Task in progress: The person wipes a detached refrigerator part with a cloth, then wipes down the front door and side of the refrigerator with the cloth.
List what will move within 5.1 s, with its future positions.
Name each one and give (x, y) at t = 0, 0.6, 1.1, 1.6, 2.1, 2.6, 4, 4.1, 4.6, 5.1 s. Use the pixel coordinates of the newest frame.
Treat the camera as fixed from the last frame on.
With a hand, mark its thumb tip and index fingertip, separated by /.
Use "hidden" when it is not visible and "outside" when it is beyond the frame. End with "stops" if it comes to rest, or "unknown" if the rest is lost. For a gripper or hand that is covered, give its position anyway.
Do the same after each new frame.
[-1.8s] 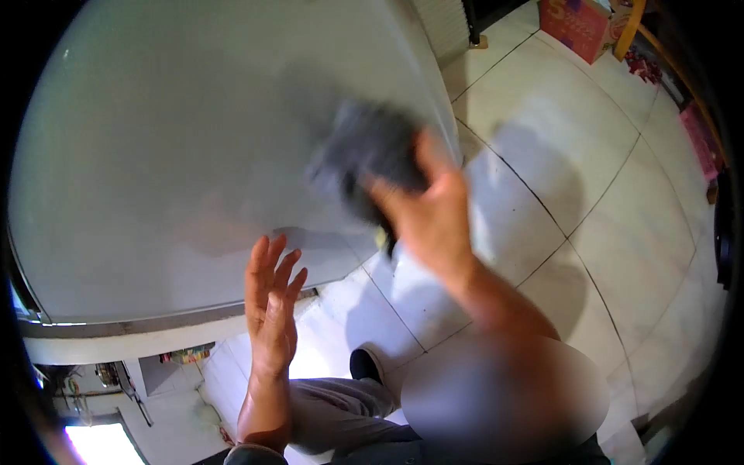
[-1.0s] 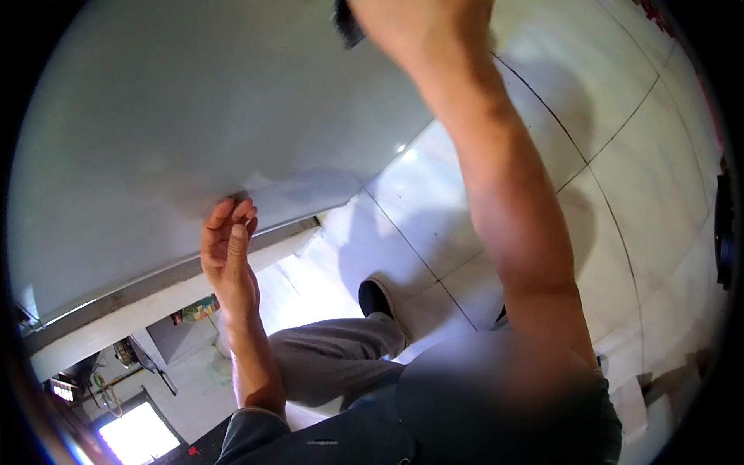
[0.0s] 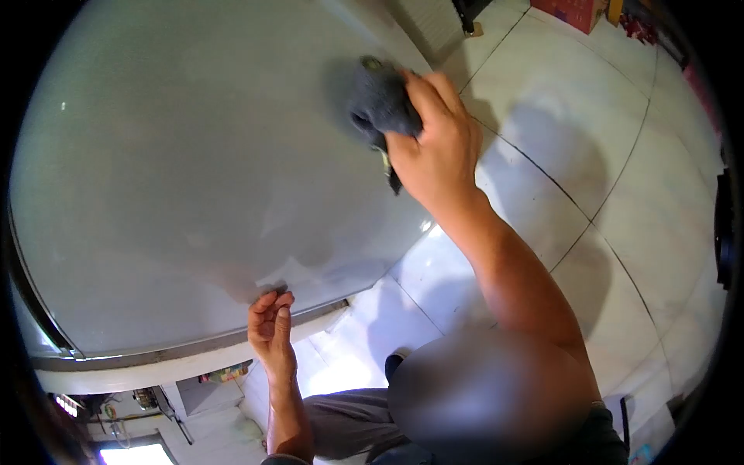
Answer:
dark gray and yellow cloth: (381, 105) (264, 205) (293, 157) (276, 188) (283, 157) (272, 226) (131, 291) (107, 250) (113, 312) (136, 332)
left hand: (284, 308)/(274, 291) (286, 308)/(273, 291) (291, 312)/(274, 291) (294, 314)/(274, 291) (293, 312)/(274, 293) (292, 310)/(276, 291) (271, 339)/(251, 315) (263, 346)/(244, 321) (232, 351)/(220, 332) (230, 354)/(221, 341)
right hand: (392, 113)/(392, 72) (281, 208)/(265, 178) (316, 171)/(287, 130) (312, 182)/(276, 141) (313, 186)/(280, 130) (292, 222)/(273, 181) (152, 264)/(82, 258) (129, 240)/(59, 224) (131, 307)/(82, 302) (162, 332)/(114, 332)

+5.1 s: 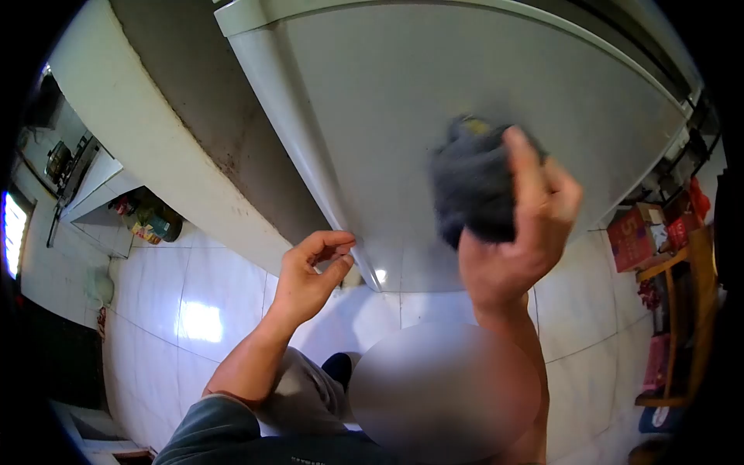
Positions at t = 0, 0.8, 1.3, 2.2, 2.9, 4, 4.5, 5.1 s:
dark gray and yellow cloth: (477, 184) (500, 267) (503, 258) (307, 136) (390, 172) (368, 209) (363, 280) (421, 286)
left hand: (349, 258)/(351, 239) (412, 140)/(395, 141) (407, 143)/(392, 140) (292, 272)/(296, 276) (287, 288)/(294, 291) (226, 253)/(239, 250) (223, 260)/(245, 247) (293, 269)/(304, 262)
right hand: (459, 206)/(467, 147) (494, 263)/(513, 231) (500, 256)/(523, 218) (343, 151)/(316, 100) (408, 202)/(384, 113) (386, 223)/(350, 181) (379, 286)/(356, 266) (433, 288)/(425, 276)

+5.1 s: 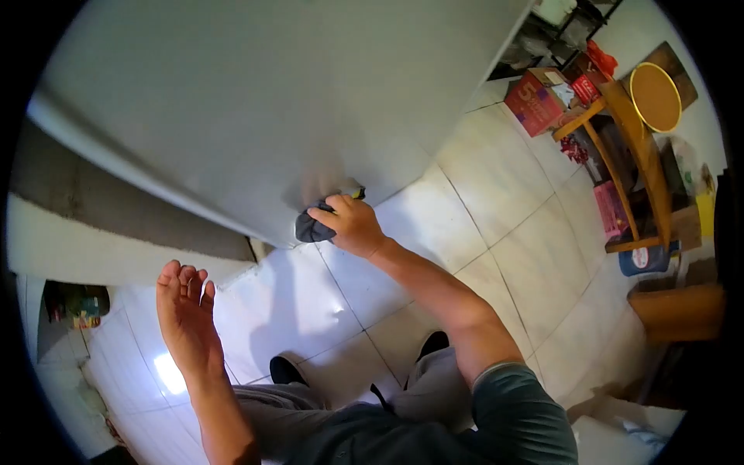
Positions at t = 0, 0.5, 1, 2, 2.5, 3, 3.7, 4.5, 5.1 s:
dark gray and yellow cloth: (316, 223) (454, 121) (350, 214) (256, 260) (194, 290) (161, 219) hidden (102, 229) (116, 225)
left hand: (166, 274)/(176, 260) (201, 251)/(200, 237) (203, 269)/(201, 258) (227, 280)/(216, 256) (174, 270)/(163, 247) (140, 208)/(133, 186) unknown
right hand: (330, 220)/(315, 212) (444, 114)/(461, 111) (337, 210)/(342, 210) (252, 244)/(245, 242) (224, 318)/(194, 251) (226, 256)/(209, 236) (226, 212)/(204, 198) unknown

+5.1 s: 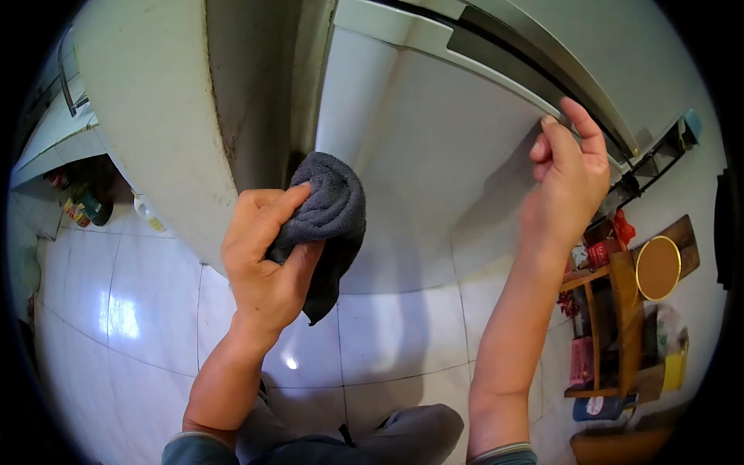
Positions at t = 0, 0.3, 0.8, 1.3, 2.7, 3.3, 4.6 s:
dark gray and yellow cloth: (329, 221) (337, 229) (336, 229) hidden (344, 245) (501, 109) (631, 171)
right hand: (542, 112)/(557, 96) (432, 79)/(454, 42) (453, 121)/(479, 103) (464, 99)/(483, 106) (350, 285)/(370, 177) (488, 143)/(506, 108) (637, 178)/(653, 160)

